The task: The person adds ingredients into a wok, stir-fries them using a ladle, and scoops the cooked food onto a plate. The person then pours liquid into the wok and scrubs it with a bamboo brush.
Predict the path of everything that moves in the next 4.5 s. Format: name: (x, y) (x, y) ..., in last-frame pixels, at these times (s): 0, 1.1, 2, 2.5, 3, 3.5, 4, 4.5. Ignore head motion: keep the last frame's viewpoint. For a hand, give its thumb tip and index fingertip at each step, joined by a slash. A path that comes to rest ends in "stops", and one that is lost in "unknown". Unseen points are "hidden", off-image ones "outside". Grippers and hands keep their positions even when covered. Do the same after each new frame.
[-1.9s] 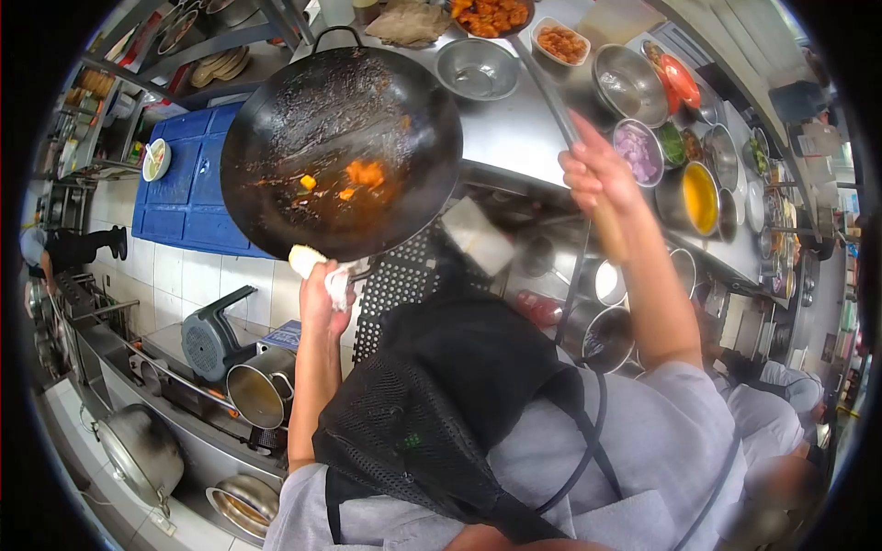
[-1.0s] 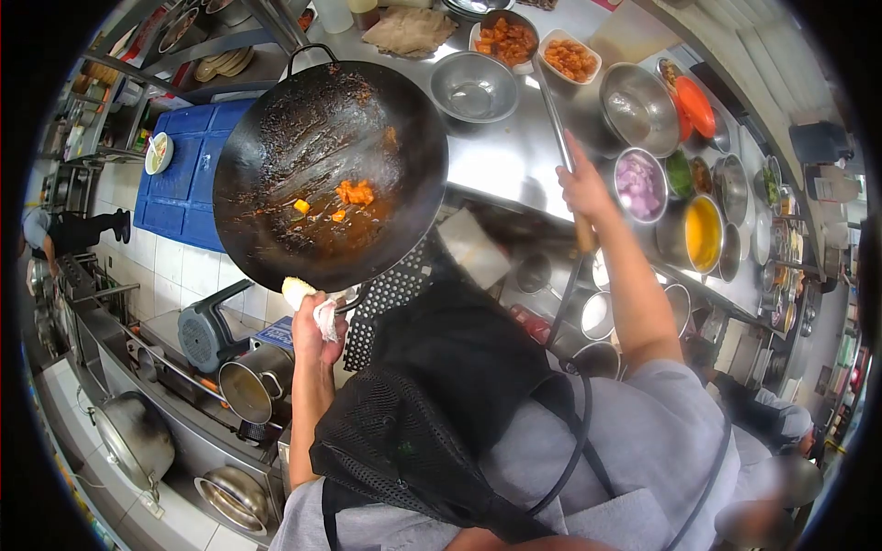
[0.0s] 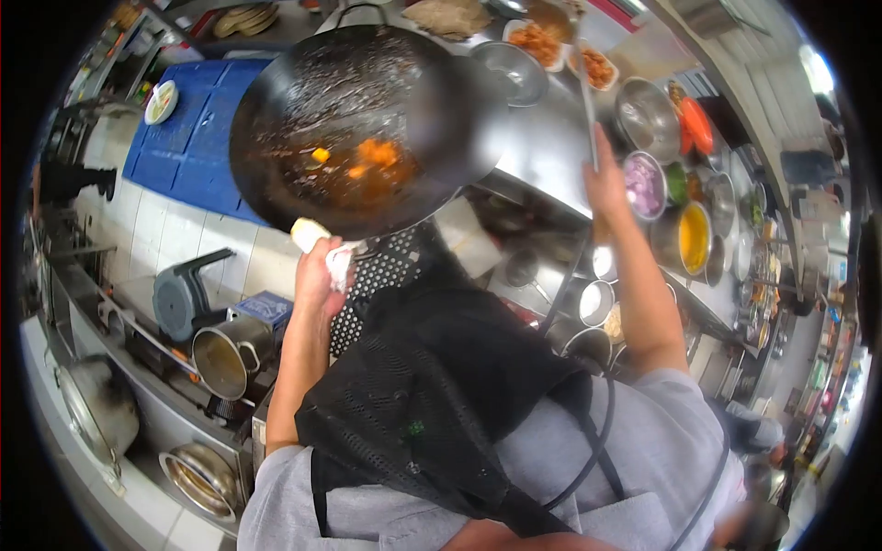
black wok: (351, 132) (305, 157) (349, 146) (298, 182) (303, 206) (340, 147) stops
steel ladle with wooden handle: (588, 103) (403, 264) (622, 122) (454, 228) (342, 293) (556, 131) (574, 107) (533, 140)
white cloth: (322, 248) (321, 233) (327, 241) (336, 241) (336, 243) (316, 245) (317, 244) (295, 247)
left hand: (333, 237)/(336, 244) (343, 225)/(346, 230) (337, 232)/(345, 239) (352, 241)/(350, 235) (356, 246)/(357, 237) (331, 239)/(334, 242) (329, 240)/(333, 243) (304, 234)/(308, 241)
right hand: (587, 166)/(603, 127) (454, 324)/(433, 271) (612, 170)/(633, 140) (471, 302)/(479, 246) (418, 393)/(393, 321) (547, 209)/(567, 160) (563, 155)/(584, 120) (558, 218)/(551, 164)

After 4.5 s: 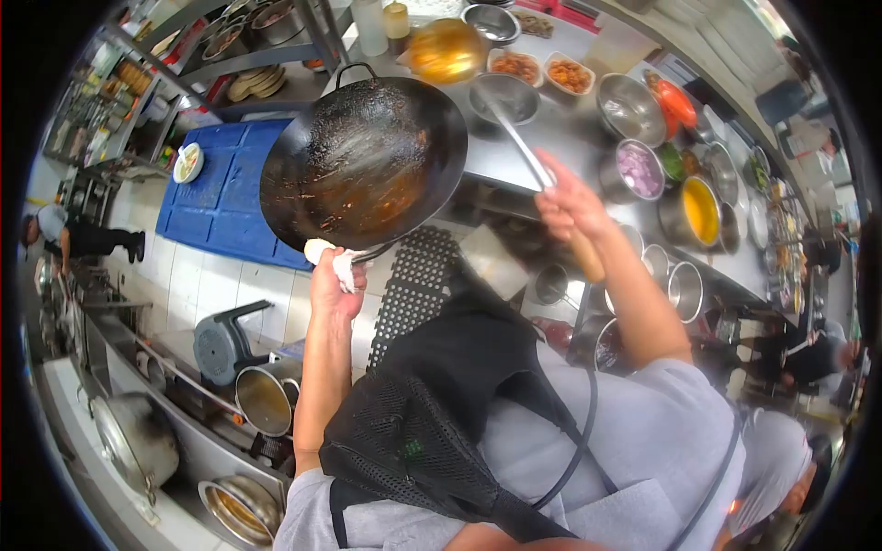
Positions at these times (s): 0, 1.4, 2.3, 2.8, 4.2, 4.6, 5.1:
black wok: (364, 164) outside stops
steel ladle with wooden handle: (513, 135) outside outside outside (327, 544) outside outside
white cloth: (331, 259) (415, 542) (443, 486) stops
left hand: (339, 246)/(342, 251) outside/(403, 549) (438, 493)/(445, 502) outside outside (479, 489)/(502, 495) (491, 488)/(502, 479)
right hand: (547, 191)/(535, 153) outside outside outside (295, 484)/(295, 510) outside outside

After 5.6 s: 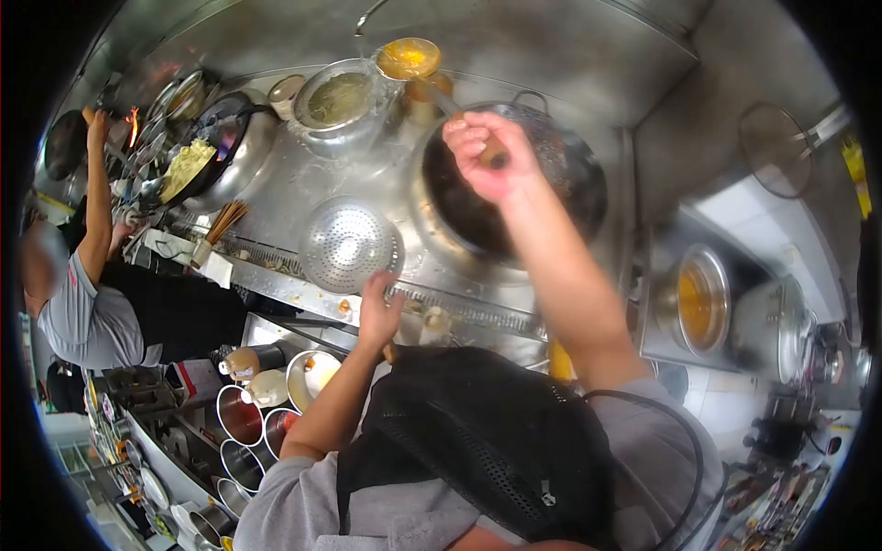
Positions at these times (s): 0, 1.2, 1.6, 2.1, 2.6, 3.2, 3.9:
steel ladle with wooden handle: (441, 99) (554, 249) (459, 159) (489, 140) (491, 126) (481, 122) (469, 117)
bamboo wok brush: (560, 358) (560, 358) (555, 320) (537, 189) (529, 201) (552, 162) (561, 165)
perforated steel skimmer: (347, 245) (372, 252) stops
left hand: (400, 295)/(394, 277) (534, 276)/(541, 257) (401, 90)/(397, 99) (482, 64)/(472, 75) (494, 50)/(484, 57) (461, 33)/(451, 40) (450, 36)/(438, 43)
right hand: (473, 114)/(466, 123) (556, 310)/(550, 286) (549, 354)/(566, 336) (563, 244)/(563, 204) (574, 234)/(559, 211) (584, 195)/(576, 178) (580, 195)/(572, 175)

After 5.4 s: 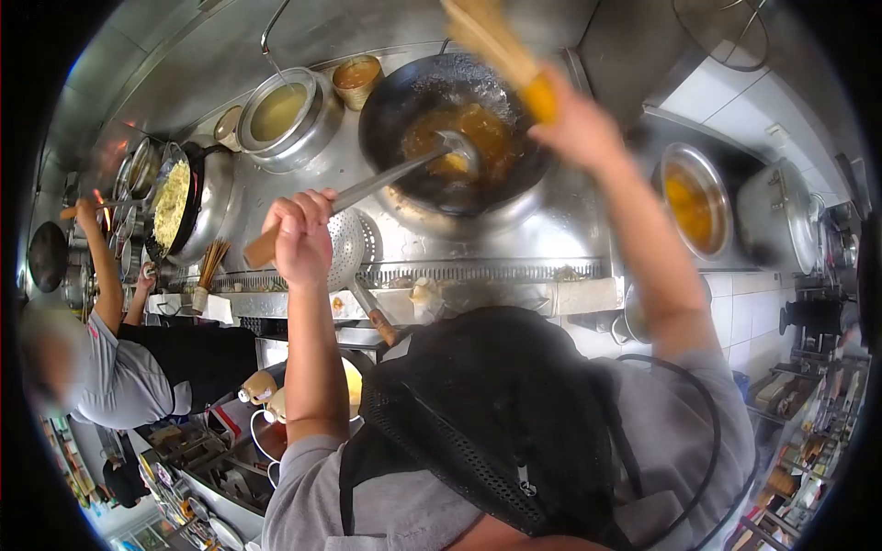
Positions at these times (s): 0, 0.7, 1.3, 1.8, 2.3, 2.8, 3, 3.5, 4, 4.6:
steel ladle with wooden handle: (375, 183) (346, 176) (396, 181) (387, 203) (398, 152) (410, 140) (408, 160) (405, 135) (387, 151) (381, 141)
bamboo wok brush: (504, 52) (499, 133) (513, 105) (601, 62) (604, 146) (594, 95) (634, 131) (591, 170) (627, 61) (562, 156)
left hand: (293, 217)/(301, 227) (238, 196)/(245, 204) (316, 232)/(342, 208) (358, 258)/(338, 250) (364, 222)/(345, 227) (373, 209)/(353, 217) (380, 232)/(362, 239) (403, 220)/(384, 227) (355, 211)/(337, 221) (377, 212)/(364, 219)
right hand: (545, 129)/(546, 71) (538, 173)/(526, 126) (553, 166)/(548, 111) (618, 136)/(641, 77) (609, 194)/(622, 152) (611, 190)/(635, 134) (620, 204)/(644, 158) (593, 224)/(606, 181) (627, 153)/(656, 105) (579, 212)/(585, 165)

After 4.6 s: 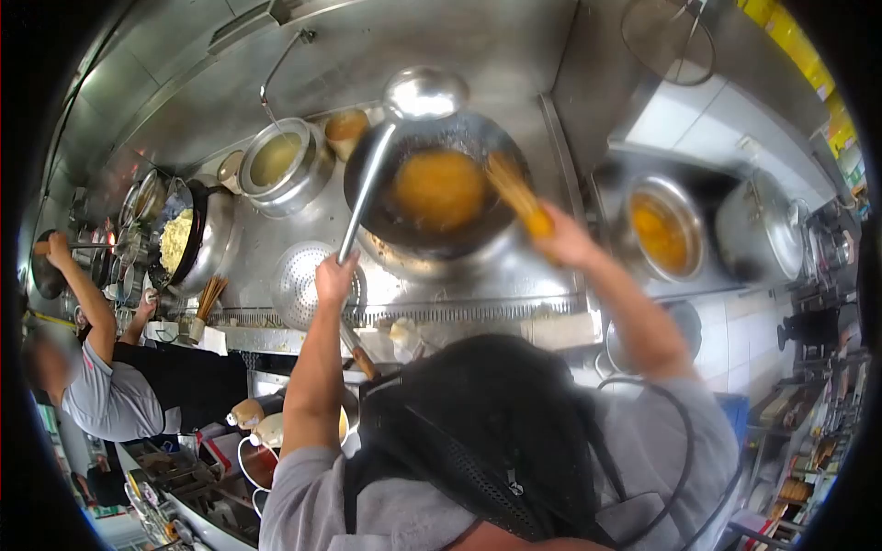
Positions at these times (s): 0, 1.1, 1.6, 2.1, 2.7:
steel ladle with wooden handle: (365, 190) (530, 311) (564, 302) (565, 286) (565, 286)
bamboo wok brush: (518, 196) (620, 333) (626, 389) (530, 301) (542, 290)
left hand: (356, 253)/(346, 260) (522, 396)/(518, 357) (570, 378)/(561, 355) (415, 377)/(416, 363) (406, 346)/(383, 334)
right hand: (536, 246)/(542, 202) (601, 373)/(626, 340) (611, 437)/(632, 403) (540, 342)/(551, 304) (558, 329)/(566, 290)

